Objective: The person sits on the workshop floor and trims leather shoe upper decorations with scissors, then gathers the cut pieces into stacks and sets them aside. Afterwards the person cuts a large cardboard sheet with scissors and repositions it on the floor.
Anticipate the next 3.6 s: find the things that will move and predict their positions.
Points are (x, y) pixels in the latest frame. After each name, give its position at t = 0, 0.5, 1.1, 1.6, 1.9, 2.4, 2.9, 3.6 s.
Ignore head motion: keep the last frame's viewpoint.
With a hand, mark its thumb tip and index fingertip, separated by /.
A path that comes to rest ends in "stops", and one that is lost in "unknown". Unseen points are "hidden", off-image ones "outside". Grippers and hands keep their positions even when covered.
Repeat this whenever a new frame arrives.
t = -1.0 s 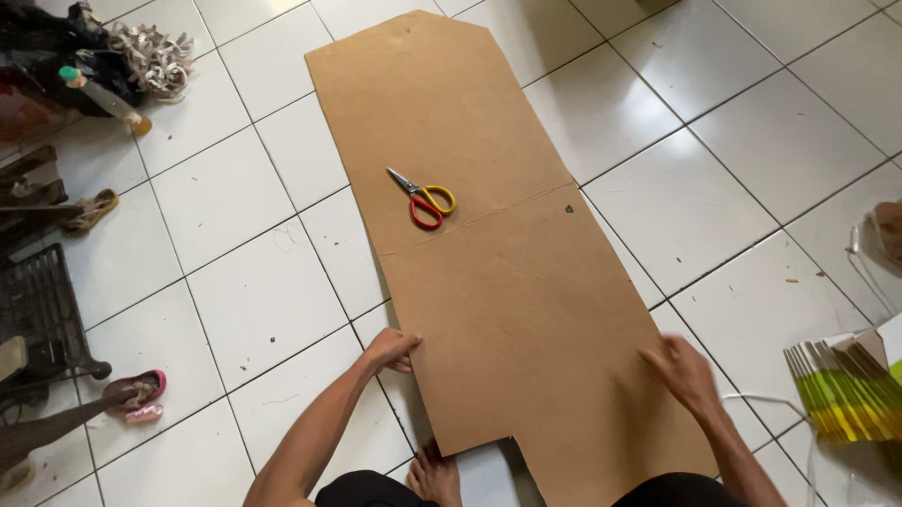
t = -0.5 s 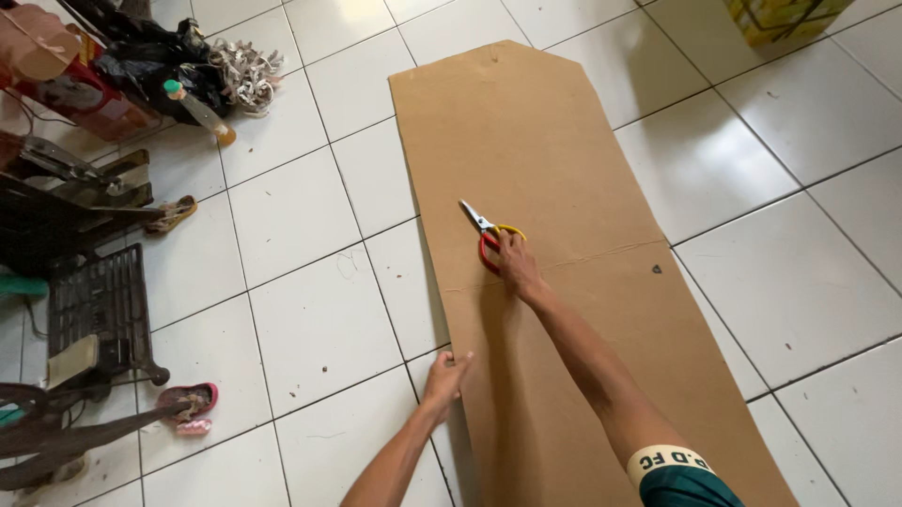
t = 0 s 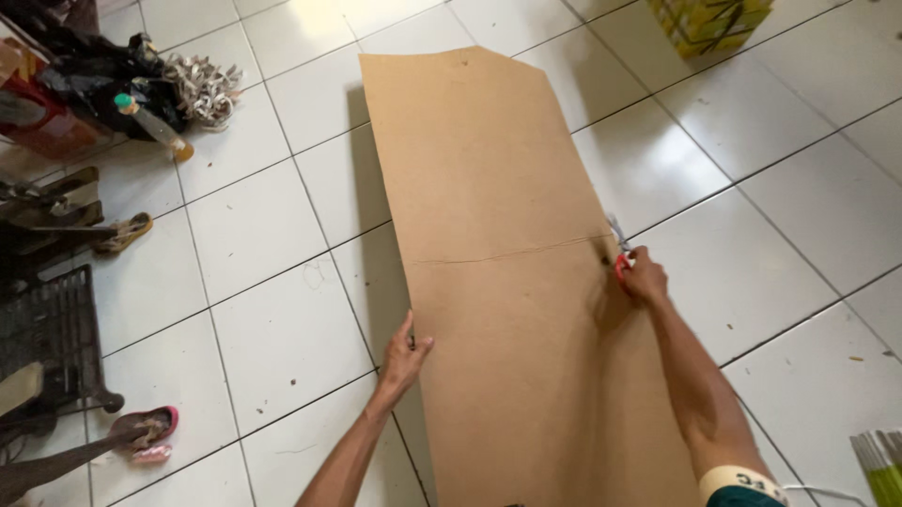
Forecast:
large brown cardboard sheet: (519, 282) (480, 294) (412, 245) (468, 241) (511, 262) (504, 285) (527, 270) (534, 320)
red and yellow handled scissors: (623, 252) (649, 292) (606, 317) (743, 275) (764, 449) (721, 389) (793, 375) (634, 356)
left hand: (433, 337)/(409, 305) (389, 192)/(394, 159) (454, 359)/(447, 341) (401, 309)/(385, 313) (369, 272)/(346, 268) (437, 309)/(392, 293) (442, 311)/(424, 279) (454, 338)/(445, 333)
right hand: (608, 245)/(625, 237) (623, 290)/(641, 278) (598, 324)/(603, 315) (714, 263)/(751, 259) (727, 420)/(752, 424) (712, 388)/(726, 380) (789, 399)/(805, 378) (628, 370)/(650, 339)

